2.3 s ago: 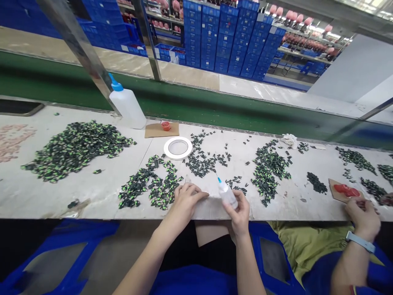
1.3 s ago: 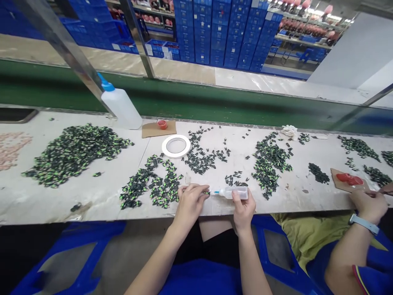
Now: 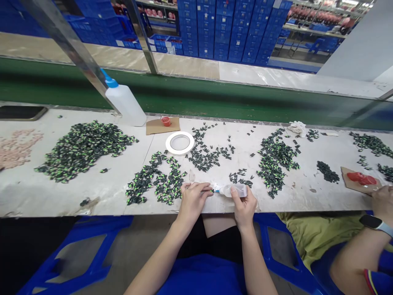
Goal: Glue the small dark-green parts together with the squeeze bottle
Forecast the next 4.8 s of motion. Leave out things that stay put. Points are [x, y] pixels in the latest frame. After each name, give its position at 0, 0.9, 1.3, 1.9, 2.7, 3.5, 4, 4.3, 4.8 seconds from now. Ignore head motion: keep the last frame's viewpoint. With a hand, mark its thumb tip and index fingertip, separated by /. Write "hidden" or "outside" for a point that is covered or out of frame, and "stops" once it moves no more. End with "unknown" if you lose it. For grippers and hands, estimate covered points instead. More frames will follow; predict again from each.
small glue squeeze bottle with blue tip: [233, 190] [216, 175] stops
small dark part with bright green patch: [212, 190] [207, 193] [207, 194] [220, 191] [221, 191] [225, 196] [226, 198] [268, 184] hidden
tiny dark-green piece: hidden hidden hidden [228, 190] [223, 191] [227, 196] [228, 198] [269, 183] hidden
left hand: [210, 192]/[211, 187] [205, 195]/[206, 190] [204, 195]/[206, 194] [216, 193]/[220, 190] [219, 194]/[223, 191] [224, 198]/[227, 196] [225, 200]/[229, 198] [202, 185]/[203, 181] [185, 173]/[187, 177]
right hand: [232, 188]/[236, 195] [209, 182]/[218, 171] [253, 177]/[252, 176] [231, 189]/[229, 186] [225, 193]/[222, 194] [228, 199]/[231, 187] [228, 200]/[230, 190] [268, 182]/[268, 181] [212, 183]/[219, 173]

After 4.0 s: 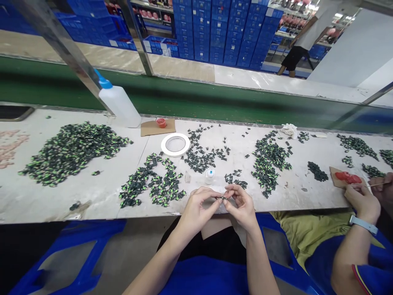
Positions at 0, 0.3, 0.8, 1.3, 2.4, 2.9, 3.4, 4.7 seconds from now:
small glue squeeze bottle with blue tip: [210, 175] [210, 175] [210, 175] [206, 176] [234, 189] [232, 188] [233, 188] [212, 179]
small dark part with bright green patch: [222, 198] [262, 184] hidden hidden hidden hidden hidden hidden
tiny dark-green piece: [224, 198] [263, 183] hidden hidden hidden hidden hidden hidden
left hand: [221, 200]/[225, 198] [199, 185]/[199, 182] [181, 174]/[183, 178] [195, 182]/[198, 184] [207, 190]/[208, 186] [207, 190]/[208, 186] [207, 190]/[208, 187] [202, 193]/[204, 193]
right hand: [224, 200]/[225, 190] [263, 182]/[262, 181] [208, 184]/[215, 174] [204, 183]/[208, 175] [232, 185]/[233, 191] [230, 185]/[232, 191] [231, 185]/[233, 190] [226, 185]/[232, 175]

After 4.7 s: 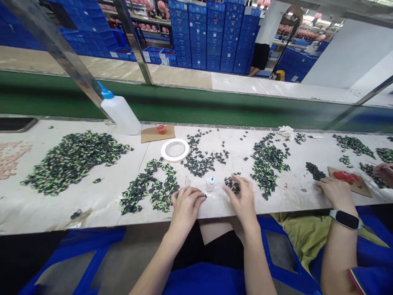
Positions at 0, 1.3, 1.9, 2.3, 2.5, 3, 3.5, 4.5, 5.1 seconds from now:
small glue squeeze bottle with blue tip: [211, 184] [211, 184] [211, 184] [211, 184] [211, 184] [211, 184] [211, 184] [237, 190] [231, 192]
small dark part with bright green patch: [205, 196] [211, 191] [214, 196] [216, 195] [219, 201] [223, 204] [265, 182] hidden hidden
tiny dark-green piece: hidden [218, 190] [217, 194] [218, 196] [221, 201] [225, 204] [266, 181] hidden hidden
left hand: [202, 197]/[204, 197] [207, 195]/[211, 192] [211, 196]/[216, 193] [214, 200]/[217, 194] [216, 203]/[220, 200] [220, 208]/[224, 206] [184, 195]/[188, 193] [206, 197]/[210, 191] [208, 196]/[210, 193]
right hand: [226, 188]/[231, 178] [223, 192]/[220, 190] [218, 197]/[215, 196] [220, 201]/[219, 199] [222, 204]/[223, 196] [224, 207]/[228, 201] [262, 181]/[265, 178] [239, 190]/[238, 190] [231, 190]/[234, 197]

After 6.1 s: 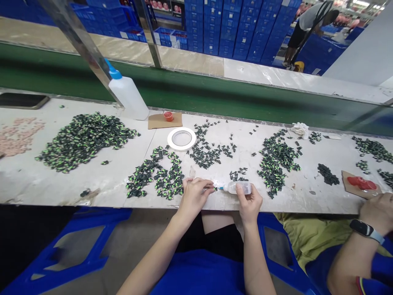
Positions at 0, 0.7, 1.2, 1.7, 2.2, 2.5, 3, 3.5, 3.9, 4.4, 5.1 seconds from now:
small glue squeeze bottle with blue tip: [238, 188] [250, 189] [219, 173] stops
small dark part with bright green patch: [216, 188] [216, 189] [206, 187] [207, 187] [216, 190] [222, 192] [226, 189] [227, 190] [226, 190] [231, 192] [229, 195]
tiny dark-green piece: hidden hidden hidden hidden [241, 175] [248, 181] [241, 182] [229, 188] [228, 189] [233, 192] [231, 195]
left hand: [213, 190]/[213, 187] [212, 190]/[214, 188] [201, 187]/[205, 186] [202, 189]/[207, 189] [211, 191]/[216, 190] [216, 193]/[221, 192] [222, 191]/[226, 187] [223, 192]/[227, 189] [225, 193]/[230, 192] [227, 193]/[233, 191] [224, 195]/[231, 194]
right hand: [237, 185]/[239, 192] [249, 186]/[249, 189] [212, 181]/[222, 165] [229, 176]/[231, 179] [244, 178]/[241, 173] [253, 178]/[246, 179] [242, 185]/[241, 183] [230, 189]/[229, 191] [228, 189]/[230, 189] [234, 190]/[232, 194] [231, 199]/[231, 200]

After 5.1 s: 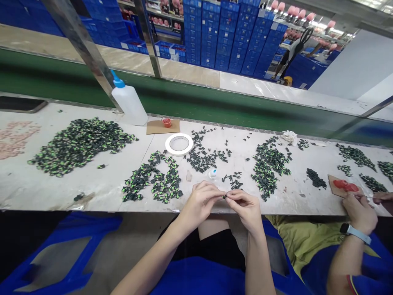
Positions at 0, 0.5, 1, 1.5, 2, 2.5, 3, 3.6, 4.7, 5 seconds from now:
small glue squeeze bottle with blue tip: [212, 175] [212, 175] [212, 175] [212, 175] [212, 175] [231, 179] [239, 188] [228, 191] stops
small dark part with bright green patch: [224, 196] [224, 195] [223, 197] [234, 196] hidden hidden hidden hidden hidden hidden
tiny dark-green piece: [226, 196] [226, 195] [225, 197] [236, 195] hidden hidden hidden hidden hidden hidden
left hand: [220, 197]/[226, 195] [221, 197]/[226, 195] [221, 200]/[225, 198] [218, 202]/[220, 191] [181, 193]/[184, 195] [206, 188]/[207, 190] [203, 190]/[205, 190] stops
right hand: [226, 200]/[226, 201] [226, 198]/[229, 194] [224, 201]/[230, 194] [237, 198]/[239, 191] [217, 187]/[227, 170] [221, 186]/[229, 181] [236, 188]/[235, 191] [225, 190]/[229, 198] [225, 190]/[231, 200] [229, 189]/[232, 197]

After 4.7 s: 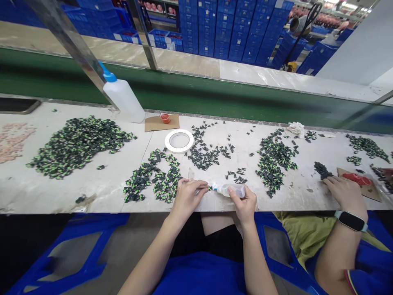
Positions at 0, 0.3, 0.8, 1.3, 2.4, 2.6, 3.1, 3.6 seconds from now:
small glue squeeze bottle with blue tip: [232, 190] [234, 190] [220, 174] [217, 173] stops
small dark part with bright green patch: [210, 188] [210, 188] [210, 189] [211, 190] [217, 191] [218, 192] [221, 198] [226, 202]
tiny dark-green piece: hidden hidden hidden hidden [221, 189] [221, 191] [223, 197] [228, 202]
left hand: [207, 189]/[207, 186] [208, 189]/[207, 186] [206, 191]/[206, 188] [207, 191]/[210, 191] [214, 192]/[217, 189] [214, 193]/[219, 191] [216, 198]/[222, 199] [223, 206]/[227, 202]
right hand: [229, 188]/[236, 198] [233, 187]/[237, 195] [211, 178]/[222, 168] [228, 180]/[226, 178] [225, 191]/[218, 188] [221, 194]/[218, 188] [223, 202]/[221, 200] [230, 207]/[231, 190]

